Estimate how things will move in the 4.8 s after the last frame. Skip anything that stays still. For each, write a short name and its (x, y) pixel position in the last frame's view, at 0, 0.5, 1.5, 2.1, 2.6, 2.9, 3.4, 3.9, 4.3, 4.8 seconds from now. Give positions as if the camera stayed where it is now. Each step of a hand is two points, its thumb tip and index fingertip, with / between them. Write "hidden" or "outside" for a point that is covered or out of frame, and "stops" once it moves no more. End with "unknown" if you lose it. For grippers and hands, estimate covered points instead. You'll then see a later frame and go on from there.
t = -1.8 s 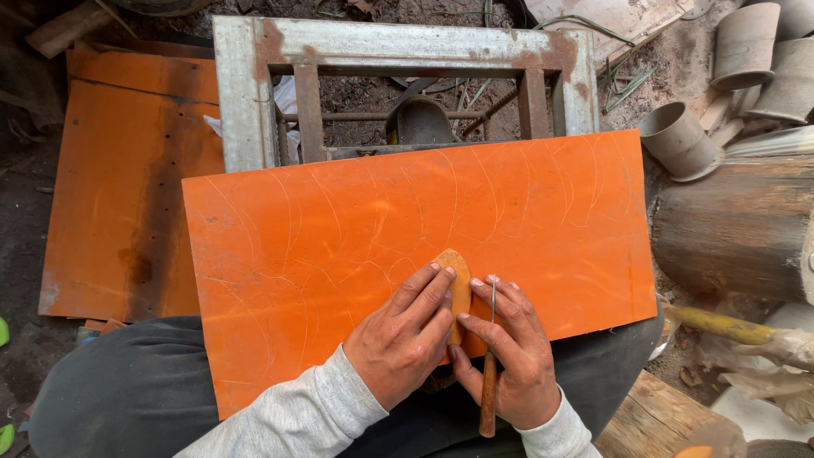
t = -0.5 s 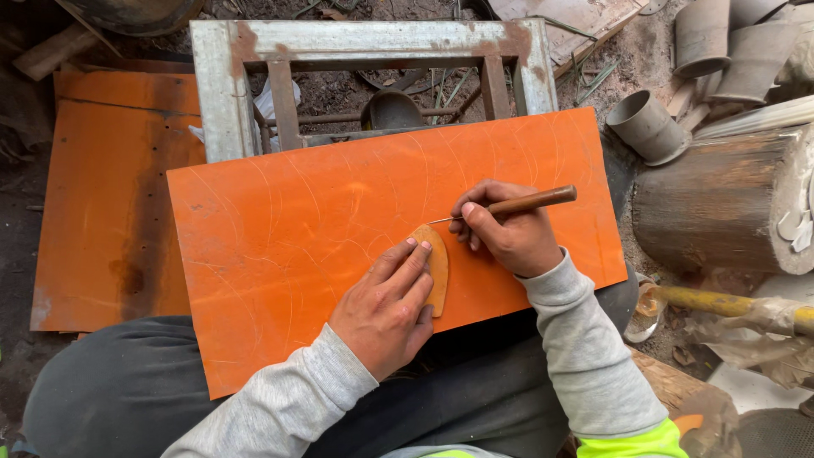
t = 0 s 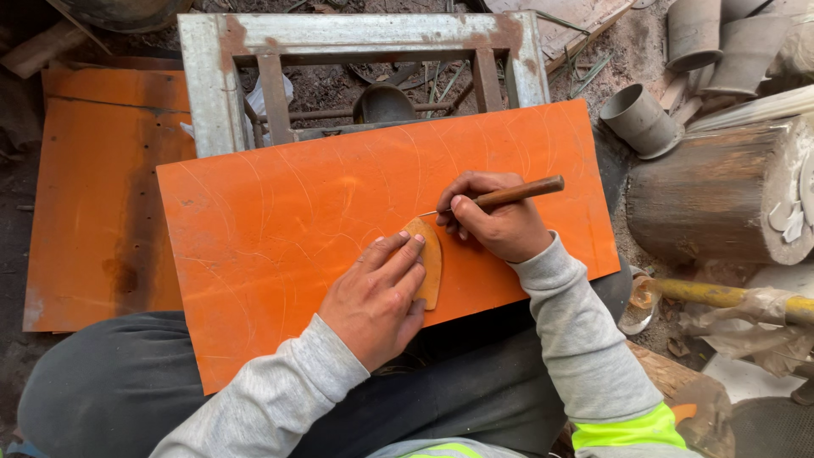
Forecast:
small curved orange template: (431, 263) (427, 268) (425, 265) (420, 255) (402, 244) (401, 237) (425, 255) (423, 255) (420, 257) (425, 264)
wooden-handled scribing awl: (496, 198) (491, 298) (466, 379) (618, 275) (438, 175) (432, 169) (588, 160) (459, 246) (443, 213) (484, 293)
left hand: (416, 304)/(417, 268) (415, 301)/(414, 265) (410, 296)/(408, 284) (423, 296)/(426, 275) (432, 296)/(429, 280) (434, 293)/(429, 278) (419, 302)/(422, 274) (427, 299)/(406, 242) (427, 308)/(394, 235) (425, 304)/(397, 236)
right hand: (456, 200)/(444, 207) (466, 265)/(453, 263) (431, 341)/(425, 333) (562, 253)/(548, 239) (404, 209)/(403, 215) (400, 209)/(403, 215) (518, 188)/(514, 191) (430, 275)/(429, 276) (421, 255)/(421, 248) (444, 275)/(434, 263)

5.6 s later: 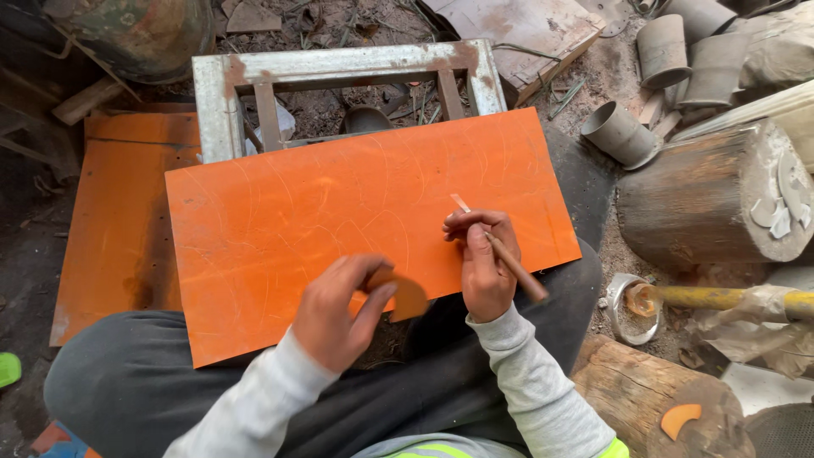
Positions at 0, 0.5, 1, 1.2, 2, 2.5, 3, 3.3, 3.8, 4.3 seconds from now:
small curved orange template: (404, 291) (430, 257) (429, 250) (429, 246) (431, 240) (432, 240) (432, 240) (432, 240) (430, 238) (435, 245)
wooden-handled scribing awl: (502, 253) (453, 315) (445, 310) (444, 307) (447, 301) (448, 301) (447, 300) (446, 299) (446, 299) (525, 249)
left hand: (388, 292)/(384, 272) (385, 238)/(390, 224) (382, 238)/(400, 219) (378, 237)/(401, 216) (378, 239)/(403, 217) (376, 242)/(405, 215) (377, 244)/(407, 217) (377, 243)/(407, 216) (399, 256)/(412, 218) (420, 276)/(421, 243)
right hand: (473, 228)/(460, 223) (434, 303)/(439, 272) (425, 294)/(433, 273) (425, 290)/(434, 270) (428, 285)/(435, 265) (429, 286)/(436, 266) (430, 285)/(435, 265) (428, 284)/(434, 265) (429, 284)/(435, 263) (488, 226)/(474, 225)

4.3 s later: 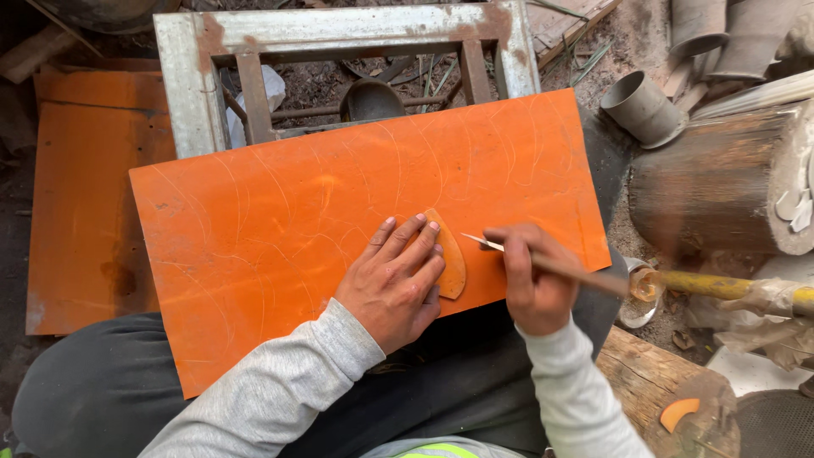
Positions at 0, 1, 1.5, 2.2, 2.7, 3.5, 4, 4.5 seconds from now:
small curved orange template: (449, 254) (449, 255) (445, 258) (445, 260) (444, 255) (435, 236) (442, 240) (441, 256)
wooden-handled scribing awl: (549, 263) (511, 223) (512, 321) (488, 363) (595, 327) (444, 156) (482, 144) (494, 238)
left hand: (431, 289)/(434, 252) (434, 296)/(433, 255) (433, 298)/(432, 253) (425, 290)/(431, 270) (424, 290)/(436, 265) (447, 287)/(443, 269) (444, 287)/(441, 266) (431, 285)/(430, 224)
right hand: (510, 236)/(492, 233) (468, 212)/(454, 213) (485, 284)/(474, 279) (451, 326)/(443, 319) (541, 288)/(537, 277) (419, 199)/(423, 198) (459, 178)/(465, 182) (454, 264)/(452, 263)

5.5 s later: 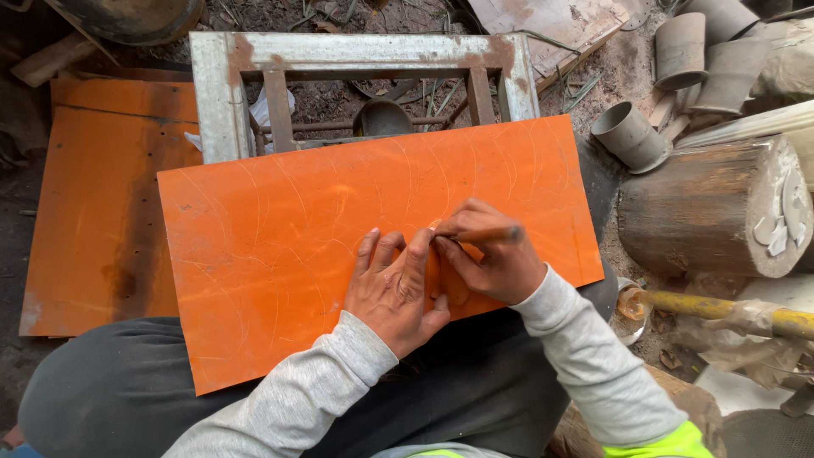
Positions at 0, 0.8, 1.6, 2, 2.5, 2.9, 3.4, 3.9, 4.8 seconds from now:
small curved orange template: (449, 263) (442, 258) (450, 262) (451, 262) (452, 260) (455, 261) (453, 259) (451, 251) (444, 243)
wooden-handled scribing awl: (477, 234) (485, 278) (539, 299) (488, 329) (487, 329) (506, 326) (516, 261) (490, 252) (476, 283)
left hand: (437, 296)/(428, 224) (438, 297)/(427, 223) (439, 302)/(426, 226) (435, 307)/(434, 242) (433, 307)/(433, 242) (438, 305)/(435, 240) (442, 304)/(437, 242) (439, 305)/(437, 245) (436, 306)/(432, 235)
right hand: (444, 244)/(438, 233) (447, 257)/(443, 248) (487, 267)/(474, 262) (462, 295)/(465, 273) (457, 300)/(463, 277) (477, 287)/(478, 258) (470, 275)/(463, 274) (450, 275)/(450, 278) (443, 262)/(446, 261)

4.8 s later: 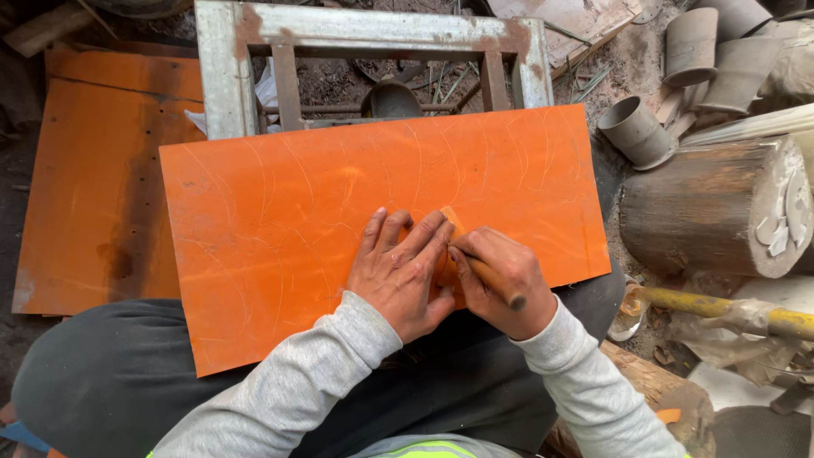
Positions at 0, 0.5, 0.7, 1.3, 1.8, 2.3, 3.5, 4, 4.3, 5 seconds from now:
orange sheet with scribed curves: (388, 225) (388, 225) (388, 225) (388, 225) (381, 218) (360, 226) (366, 233) stops
small curved orange template: (454, 233) (462, 256) (454, 271) (326, 321) (264, 297) (455, 229) (473, 259) stops
wooden-handled scribing awl: (486, 274) (599, 278) (569, 277) (517, 288) (584, 257) (584, 292) (498, 300) (490, 311) stops
left hand: (442, 296)/(442, 224) (451, 301)/(442, 228) (458, 304)/(445, 232) (337, 350)/(326, 281) (264, 304)/(259, 278) (447, 272)/(446, 229) (431, 266)/(445, 227) (418, 250)/(441, 221) stops
right hand: (453, 251)/(457, 251) (556, 256)/(543, 252) (529, 253)/(520, 248) (482, 271)/(469, 266) (584, 228)/(575, 219) (576, 254)/(564, 246) (472, 279)/(489, 253) (462, 306)/(474, 267) (463, 304)/(474, 266) (471, 301)/(474, 266)

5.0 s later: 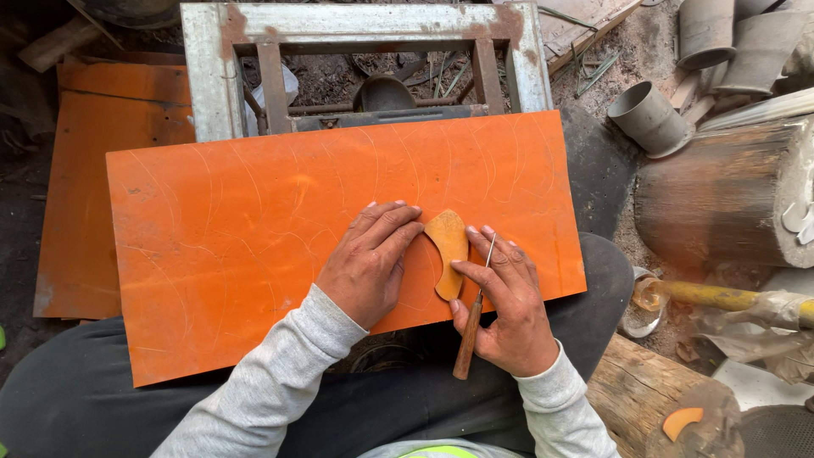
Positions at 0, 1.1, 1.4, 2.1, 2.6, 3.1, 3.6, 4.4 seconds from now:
wooden-handled scribing awl: (474, 313) (476, 311) (476, 311) (477, 310) (476, 309) (474, 310) (557, 255) (524, 217)
right hand: (454, 302)/(455, 265) (456, 301)/(454, 264) (456, 298)/(456, 263) (457, 297)/(455, 263) (457, 297)/(454, 261) (456, 299)/(454, 262) (507, 231)/(487, 218) (485, 210)/(471, 212)

